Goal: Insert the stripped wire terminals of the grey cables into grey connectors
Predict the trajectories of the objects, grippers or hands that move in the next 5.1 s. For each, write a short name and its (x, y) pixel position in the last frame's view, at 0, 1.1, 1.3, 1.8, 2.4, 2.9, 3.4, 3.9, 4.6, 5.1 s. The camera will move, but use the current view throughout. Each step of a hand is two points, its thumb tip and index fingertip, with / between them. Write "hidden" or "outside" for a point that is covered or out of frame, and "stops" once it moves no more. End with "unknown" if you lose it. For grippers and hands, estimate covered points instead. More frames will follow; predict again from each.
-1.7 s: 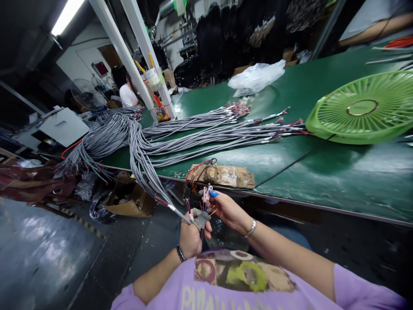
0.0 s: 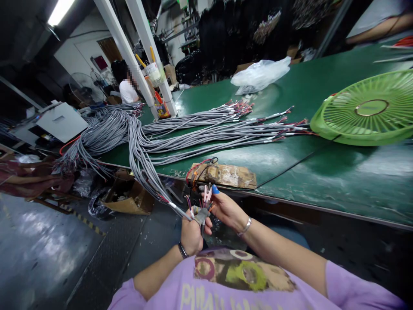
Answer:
grey multi-wire cable: (179, 210) (180, 211) (180, 212) (175, 215) (178, 212) (178, 216) (185, 219) (179, 217) (180, 218) (184, 220)
left hand: (205, 208)/(205, 214) (205, 206)/(204, 212) (206, 207)/(205, 212) (202, 212)/(201, 217) (203, 207)/(202, 213) (203, 213)/(202, 218) (212, 221)/(210, 223) (204, 214)/(204, 219) (204, 215)/(205, 221) (208, 217)/(208, 222)
right hand: (210, 186)/(206, 192) (210, 188)/(205, 191) (210, 187)/(205, 190) (210, 189)/(206, 193) (209, 185)/(204, 191) (211, 194)/(206, 206) (206, 215)/(209, 219) (210, 215)/(216, 220) (209, 204)/(215, 210) (206, 213)/(210, 217)

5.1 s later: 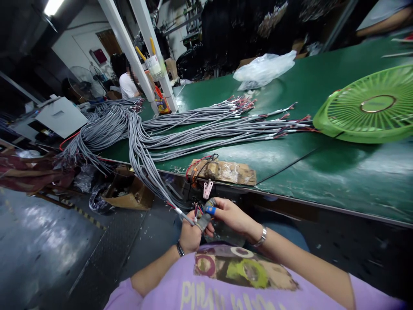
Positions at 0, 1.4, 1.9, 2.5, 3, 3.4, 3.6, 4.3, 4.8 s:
grey multi-wire cable: (184, 215) (183, 206) (183, 206) (177, 208) (179, 207) (183, 216) (184, 218) (178, 211) (176, 211)
left hand: (208, 213)/(208, 218) (210, 203)/(209, 209) (210, 203)/(209, 209) (204, 204)/(205, 210) (206, 204)/(206, 210) (207, 211)/(207, 217) (208, 212)/(207, 218) (205, 207)/(204, 212) (201, 206)/(201, 211)

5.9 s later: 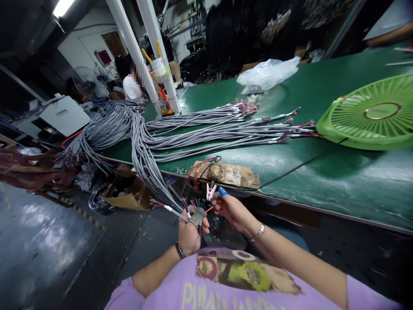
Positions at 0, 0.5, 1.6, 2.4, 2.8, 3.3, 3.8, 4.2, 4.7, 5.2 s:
grey multi-wire cable: (175, 213) (181, 208) (180, 208) (178, 213) (179, 215) (184, 215) (184, 214) (184, 216) (180, 216) (177, 215)
left hand: (202, 208)/(201, 213) (207, 205)/(206, 209) (206, 204)/(205, 209) (203, 210)/(202, 215) (204, 211)/(203, 216) (210, 215)/(208, 219) (209, 214)/(207, 219) (208, 214)/(207, 219) (205, 214)/(204, 219) (205, 214)/(204, 219)
right hand: (216, 191)/(212, 199) (213, 183)/(210, 190) (215, 185)/(209, 193) (218, 189)/(211, 197) (211, 211)/(211, 213) (208, 211)/(209, 215) (213, 201)/(217, 206) (208, 210)/(211, 213) (209, 213)/(213, 216) (215, 196)/(216, 200)

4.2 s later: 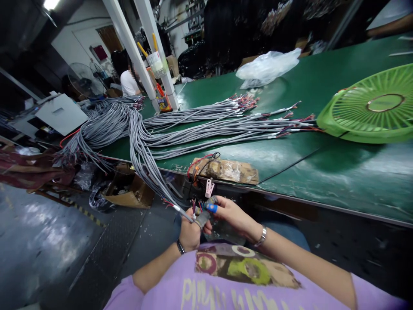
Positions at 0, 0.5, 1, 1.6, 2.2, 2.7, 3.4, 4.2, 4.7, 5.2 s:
grey multi-wire cable: (183, 213) (179, 213) (176, 213) (179, 210) (178, 210) (176, 207) (181, 203) (177, 213) (188, 216) (182, 211)
left hand: (207, 211)/(206, 216) (204, 211)/(203, 216) (204, 211)/(203, 216) (206, 208)/(206, 214) (207, 210)/(208, 217) (204, 207)/(202, 212) (205, 202)/(203, 207) (204, 210)/(201, 216) (213, 218)/(209, 222) (208, 211)/(207, 217)
right hand: (207, 206)/(210, 209) (207, 210)/(212, 213) (214, 193)/(215, 196) (207, 204)/(208, 206) (206, 203)/(210, 209) (210, 190)/(209, 196) (211, 180)/(206, 185) (217, 202)/(211, 207) (206, 211)/(207, 217) (213, 210)/(213, 213)

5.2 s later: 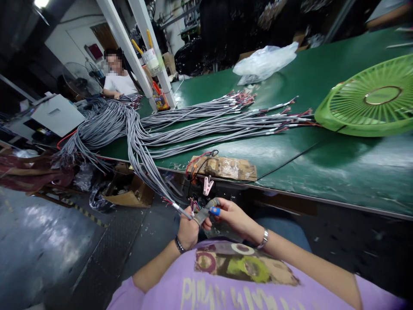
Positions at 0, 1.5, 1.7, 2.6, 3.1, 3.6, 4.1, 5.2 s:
grey multi-wire cable: (194, 212) (194, 212) (194, 211) (195, 201) (193, 209) (193, 206) (195, 204) (193, 212)
grey multi-wire cable: (181, 210) (179, 209) (180, 208) (183, 200) (178, 208) (180, 204) (182, 205) (180, 212)
left hand: (207, 209)/(206, 215) (207, 211)/(208, 218) (207, 211)/(207, 217) (207, 199)/(207, 205) (206, 205)/(205, 211) (205, 200)/(205, 204) (206, 201)/(205, 204) (203, 207)/(204, 215)
right hand: (212, 208)/(212, 210) (208, 207)/(208, 209) (206, 203)/(208, 206) (211, 178)/(205, 184) (212, 181)/(207, 189) (212, 179)/(206, 189) unknown

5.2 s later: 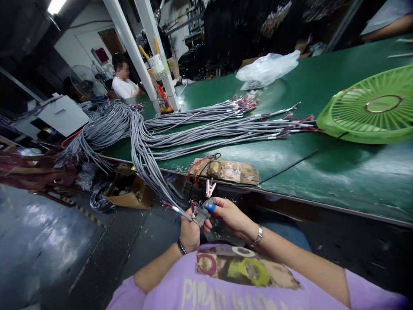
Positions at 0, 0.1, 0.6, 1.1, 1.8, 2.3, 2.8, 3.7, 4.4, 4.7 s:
grey multi-wire cable: (195, 214) (195, 213) (197, 205) (197, 204) (197, 211) (213, 219) (210, 221) hidden hidden hidden
grey multi-wire cable: (181, 213) (181, 213) (182, 205) (184, 204) (186, 213) (180, 226) (174, 240) (204, 218) (195, 213) (196, 214)
left hand: (205, 209)/(206, 217) (204, 209)/(205, 216) (208, 201)/(208, 206) (207, 199)/(207, 204) (207, 207)/(212, 210) unknown
right hand: (206, 203)/(209, 212) (207, 204)/(209, 212) (215, 182)/(209, 191) unknown

